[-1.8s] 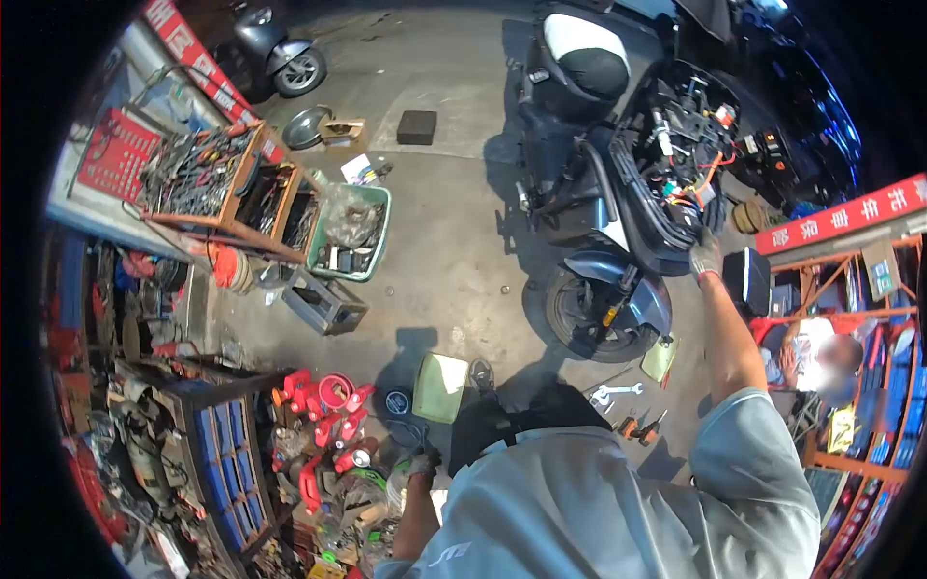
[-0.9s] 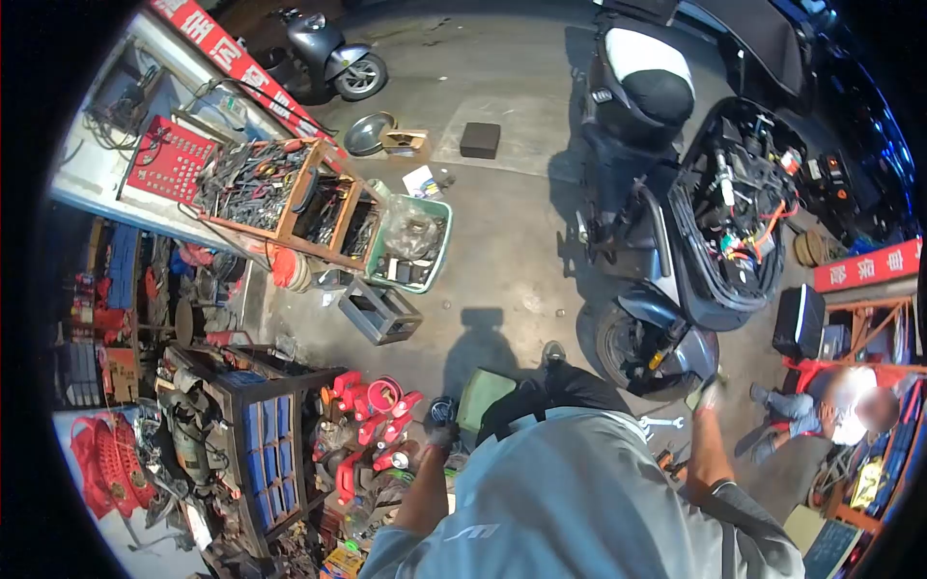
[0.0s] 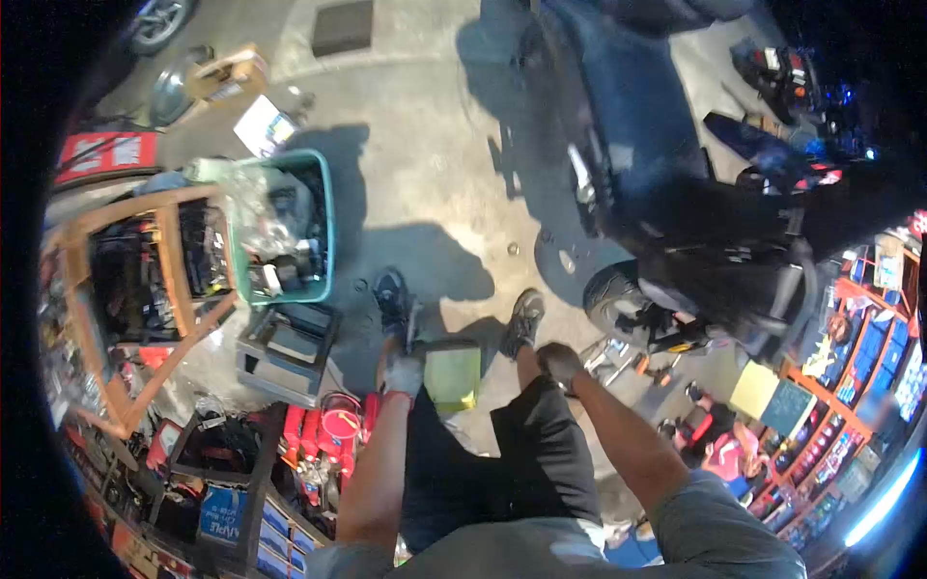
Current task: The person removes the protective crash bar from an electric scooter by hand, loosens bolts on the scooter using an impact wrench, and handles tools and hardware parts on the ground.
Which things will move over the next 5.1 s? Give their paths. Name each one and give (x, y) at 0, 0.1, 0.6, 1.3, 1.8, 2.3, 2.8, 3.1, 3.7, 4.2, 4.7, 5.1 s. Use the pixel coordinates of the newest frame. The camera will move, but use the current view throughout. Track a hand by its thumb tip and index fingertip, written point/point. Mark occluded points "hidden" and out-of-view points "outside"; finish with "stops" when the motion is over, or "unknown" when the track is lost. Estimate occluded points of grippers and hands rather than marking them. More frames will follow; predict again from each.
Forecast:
silver wrench: (413, 327) (451, 318) (499, 313) (506, 325) hidden hidden hidden hidden hidden (427, 277) (437, 275) (444, 272)
small metal bearing ring: (361, 285) (361, 285) (361, 285) (361, 285) (361, 285) (361, 285) (350, 281) (343, 278) hidden hidden hidden hidden
small clear plastic wrapper: (295, 96) (295, 96) (295, 96) (295, 96) (295, 96) (295, 96) (295, 96) (295, 96) (295, 96) (295, 96) (297, 115) (456, 182)
left hand: (420, 354)/(408, 346) (453, 341)/(447, 329) (500, 324)/(495, 316) (501, 333)/(495, 331) (499, 332)/(499, 329) (381, 285)/(373, 277) (402, 304)/(392, 295) (460, 323)/(467, 314) (449, 284)/(444, 278) (427, 301)/(425, 294) (375, 254)/(374, 254) (434, 290)/(432, 276)
right hand: (538, 359)/(540, 356) (532, 323)/(534, 323) (548, 230)/(556, 231) (506, 245)/(514, 246) (344, 236)/(345, 234) (350, 277)/(349, 277) (352, 289)/(347, 283) (340, 273)/(338, 267) (382, 225)/(379, 216) (407, 203)/(407, 199) (303, 115)/(302, 104) (456, 199)/(458, 197)

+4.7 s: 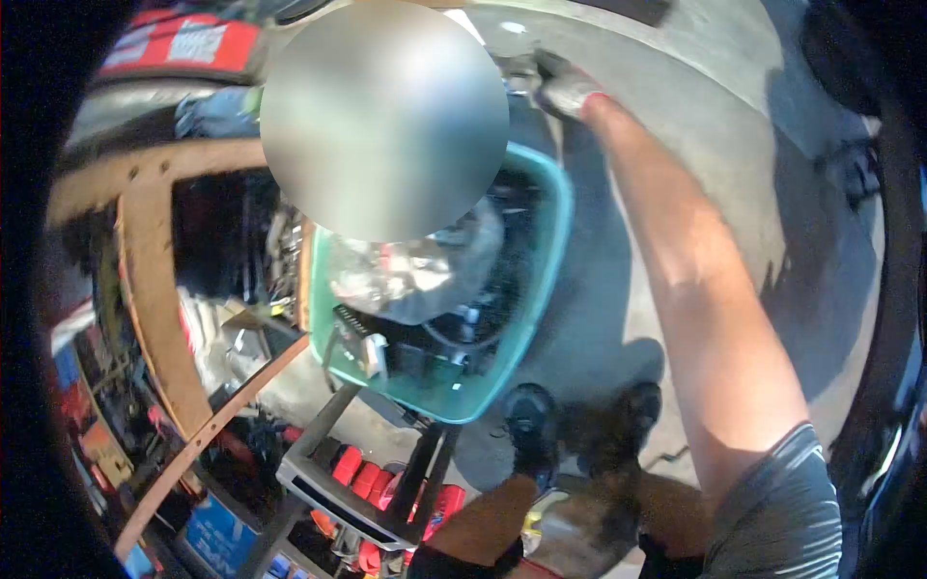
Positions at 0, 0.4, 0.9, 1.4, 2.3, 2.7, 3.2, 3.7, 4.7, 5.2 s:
silver wrench: (664, 489) (677, 492) (668, 476) (676, 481) (671, 484) (690, 470) (614, 435) (588, 450) hidden hidden
small clear plastic wrapper: (519, 68) (747, 347) (757, 429) (750, 427) (737, 422) (721, 392) (625, 352) hidden hidden hidden
left hand: (635, 508)/(626, 494) (655, 522)/(660, 494) (657, 499)/(659, 482) (661, 507)/(664, 491) (659, 511)/(660, 494) (683, 494)/(682, 479) (634, 467)/(626, 455) (599, 485)/(596, 469) outside outside
right hand: (529, 74)/(530, 56) (727, 361)/(729, 357) (737, 448)/(733, 454) (758, 391)/(757, 390) (725, 436)/(722, 435) (698, 384)/(699, 381) (593, 378)/(591, 365) (666, 436)/(661, 432) unknown

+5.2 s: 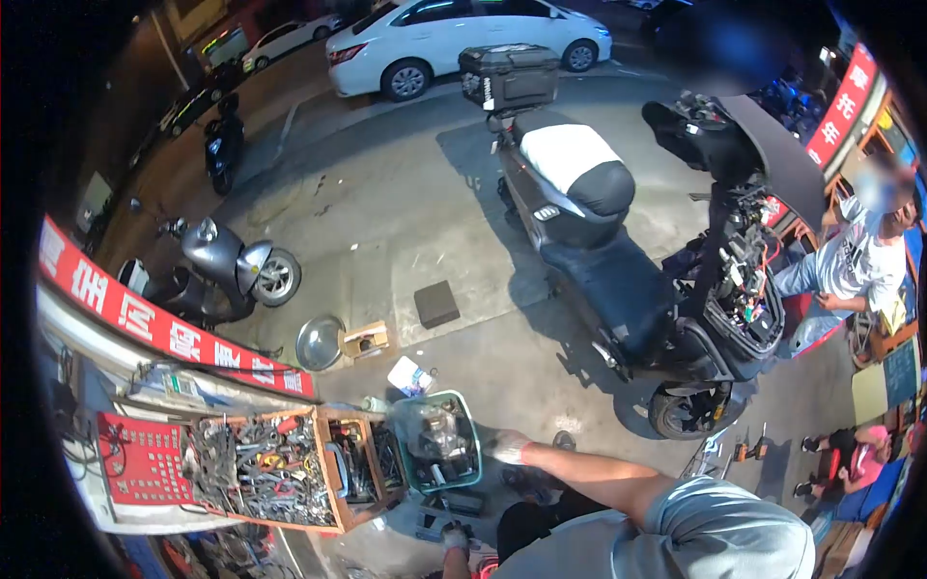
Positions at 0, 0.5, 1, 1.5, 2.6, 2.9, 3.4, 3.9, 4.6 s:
silver wrench: hidden hidden (580, 399) hidden hidden (540, 424) (525, 426) (540, 432) (528, 439)
left hand: (457, 521)/(463, 522) (469, 467)/(473, 474) (573, 415)/(567, 423) (467, 455)/(462, 448) (477, 425)/(469, 424) (530, 438)/(528, 445) (510, 434)/(501, 436) (522, 446)/(519, 445) (515, 453)/(508, 452)
right hand: (488, 451)/(486, 446) (657, 466)/(659, 466) (658, 485)/(654, 486) (595, 264)/(585, 230) (656, 550)/(652, 548) (644, 520)/(639, 517) (622, 541)/(615, 540) (646, 519)/(640, 518) (635, 535)/(628, 536)

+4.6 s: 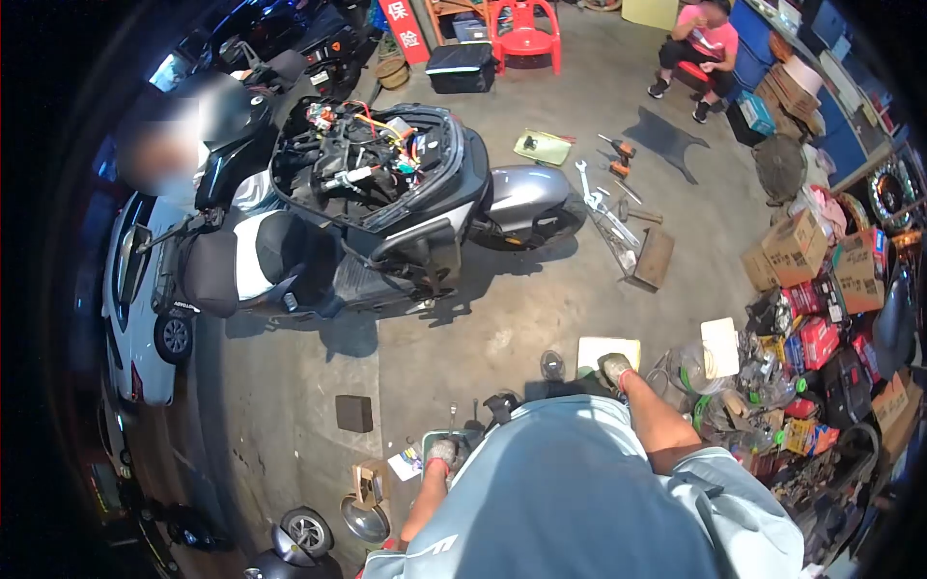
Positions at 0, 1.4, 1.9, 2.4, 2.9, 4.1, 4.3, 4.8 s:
silver wrench: (450, 426) (364, 409) (358, 402) (356, 402) (325, 391) (334, 409) (339, 417) (392, 416)
left hand: (456, 443)/(456, 446) (362, 426)/(364, 430) (358, 421)/(360, 427) (355, 419)/(358, 425) (324, 408)/(327, 414) (342, 429)/(346, 432) (346, 430)/(351, 429) (402, 440)/(402, 443)
right hand: (599, 364)/(596, 372) (518, 365)/(509, 373) (524, 358)/(517, 360) (526, 360)/(520, 368) (477, 353)/(472, 360) (499, 338)/(497, 335) (503, 327)/(500, 329) (554, 334)/(552, 336)

